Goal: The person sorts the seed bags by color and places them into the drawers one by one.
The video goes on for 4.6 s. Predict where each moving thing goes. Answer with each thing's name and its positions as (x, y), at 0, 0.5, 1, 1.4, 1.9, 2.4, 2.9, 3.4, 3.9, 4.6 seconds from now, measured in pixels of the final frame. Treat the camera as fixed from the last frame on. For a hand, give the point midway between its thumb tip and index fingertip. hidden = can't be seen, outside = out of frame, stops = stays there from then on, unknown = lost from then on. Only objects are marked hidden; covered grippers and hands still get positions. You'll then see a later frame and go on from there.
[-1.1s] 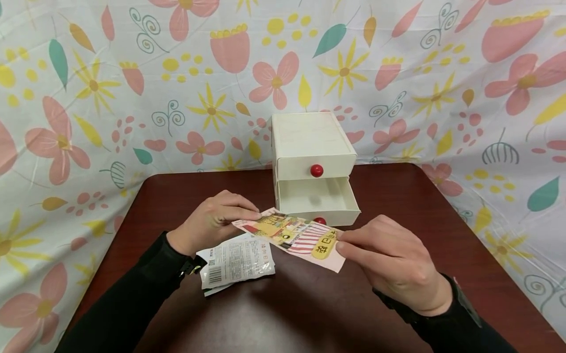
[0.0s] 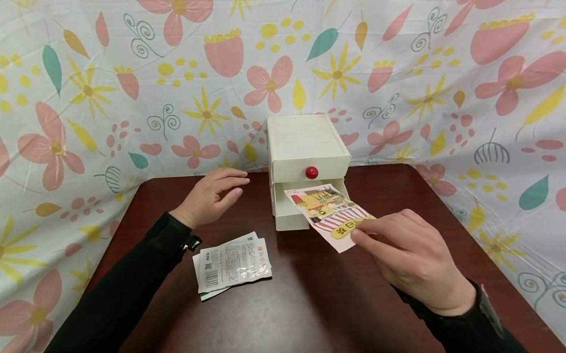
pink striped seed bag: (330, 214) (316, 214) (312, 205) (311, 199) stops
left hand: (253, 187) (249, 188) (247, 190) (245, 190) (243, 191) (240, 192) (239, 194) (238, 195) (234, 199) (216, 208)
right hand: (367, 239) (341, 228) (334, 216) (332, 208) (331, 205) (328, 204) (328, 204) (328, 204) (326, 204) (316, 219)

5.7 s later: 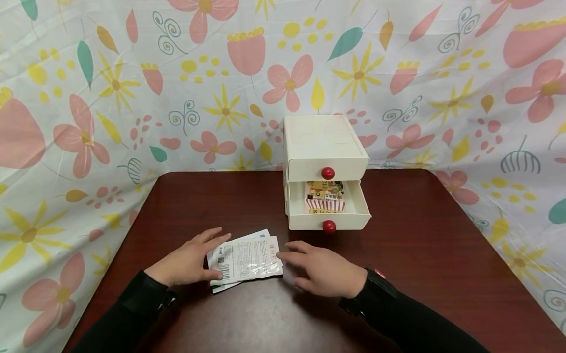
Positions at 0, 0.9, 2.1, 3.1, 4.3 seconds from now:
pink striped seed bag: (245, 261) (247, 261) (251, 253) (249, 243) (264, 232)
left hand: (235, 256) (237, 267) (250, 253) (248, 240) (253, 233)
right hand: (293, 269) (284, 258) (278, 248) (263, 240) (279, 232)

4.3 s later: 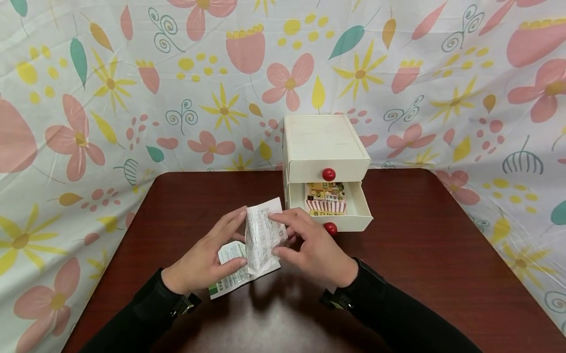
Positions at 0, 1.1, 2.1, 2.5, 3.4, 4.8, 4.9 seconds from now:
pink striped seed bag: (264, 235) (263, 228) (288, 248) (323, 233) (346, 214) (328, 201) (327, 199)
left hand: (253, 236) (240, 224) (257, 255) (254, 229) (240, 219) unknown
right hand: (279, 236) (310, 229) (339, 248) (370, 241) (377, 226) (355, 215) (354, 214)

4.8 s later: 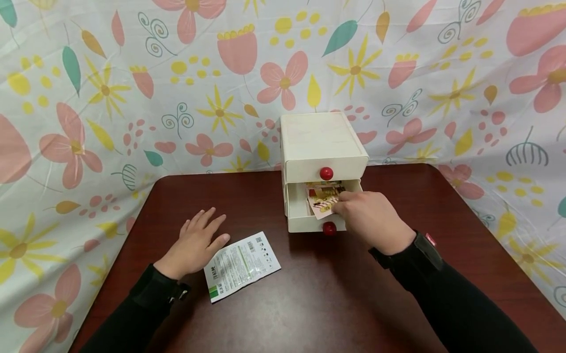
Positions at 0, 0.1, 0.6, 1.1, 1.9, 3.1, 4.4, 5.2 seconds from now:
right hand: (353, 214) (352, 213) (343, 211) (339, 210) (340, 208) (352, 245) (339, 254) (330, 232)

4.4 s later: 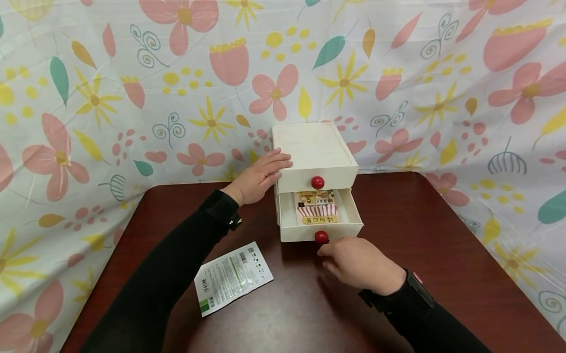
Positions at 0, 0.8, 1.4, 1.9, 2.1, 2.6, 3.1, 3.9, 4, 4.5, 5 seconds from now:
cream middle drawer with red knob: (319, 220) (318, 218) (317, 214) (316, 211) (316, 209) (314, 208) (313, 200) stops
right hand: (332, 262) (322, 240) (321, 230) (321, 223) (321, 218) (318, 212) (318, 207) (319, 210) (318, 210) (317, 216) (317, 226)

